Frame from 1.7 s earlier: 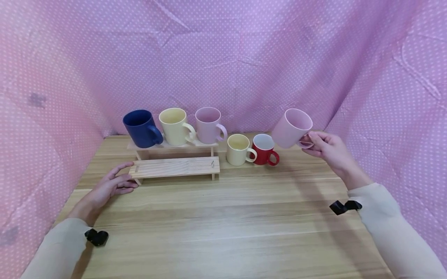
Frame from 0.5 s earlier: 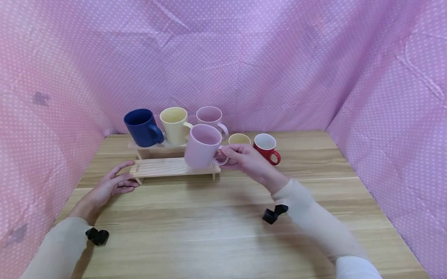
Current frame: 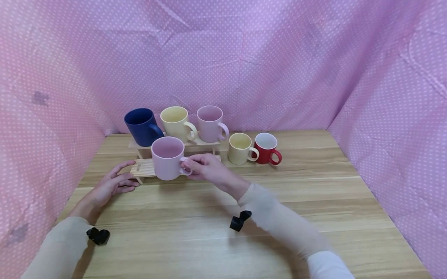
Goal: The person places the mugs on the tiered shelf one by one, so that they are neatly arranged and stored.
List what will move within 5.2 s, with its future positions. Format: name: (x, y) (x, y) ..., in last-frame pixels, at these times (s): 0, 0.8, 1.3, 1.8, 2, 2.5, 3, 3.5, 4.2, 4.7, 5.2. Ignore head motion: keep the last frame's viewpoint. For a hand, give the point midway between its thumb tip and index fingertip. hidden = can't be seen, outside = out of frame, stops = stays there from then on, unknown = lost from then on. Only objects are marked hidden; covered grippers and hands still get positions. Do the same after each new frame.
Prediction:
pink mug: (168, 158) (151, 160) stops
right hand: (179, 164) (160, 166) (157, 165) (156, 166) (156, 167) (159, 165) (171, 166) (206, 152) (272, 136) (276, 147) (273, 155)

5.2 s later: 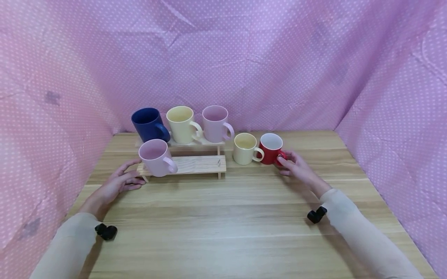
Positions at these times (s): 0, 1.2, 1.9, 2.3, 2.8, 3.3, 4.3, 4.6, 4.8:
red mug with white inside: (270, 149) (271, 148) (271, 148) (280, 138) (280, 126) (257, 132) (199, 151) (191, 155) (187, 156)
right hand: (279, 155) (278, 156) (279, 157) (287, 150) (293, 141) (272, 149) (210, 162) (202, 165) (198, 166)

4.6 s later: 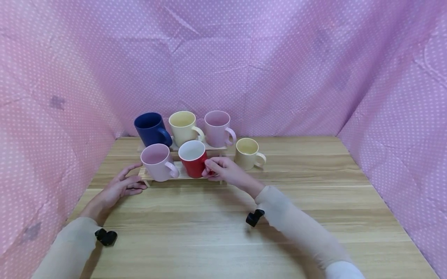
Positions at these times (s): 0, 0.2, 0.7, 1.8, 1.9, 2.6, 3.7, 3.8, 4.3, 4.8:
red mug with white inside: (193, 159) (189, 160) (186, 160) stops
right hand: (204, 169) (200, 170) (196, 171) (188, 173) (189, 172) (236, 153) (259, 156) (259, 156) (257, 150) (255, 152)

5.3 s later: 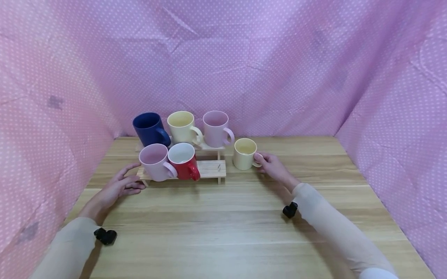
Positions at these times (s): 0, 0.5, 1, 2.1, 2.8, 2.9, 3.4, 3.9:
pale yellow mug: (244, 154) (245, 154) (244, 161) (224, 159) (215, 158) (214, 159) stops
right hand: (253, 156) (253, 158) (253, 166) (238, 168) (227, 165) (227, 166) stops

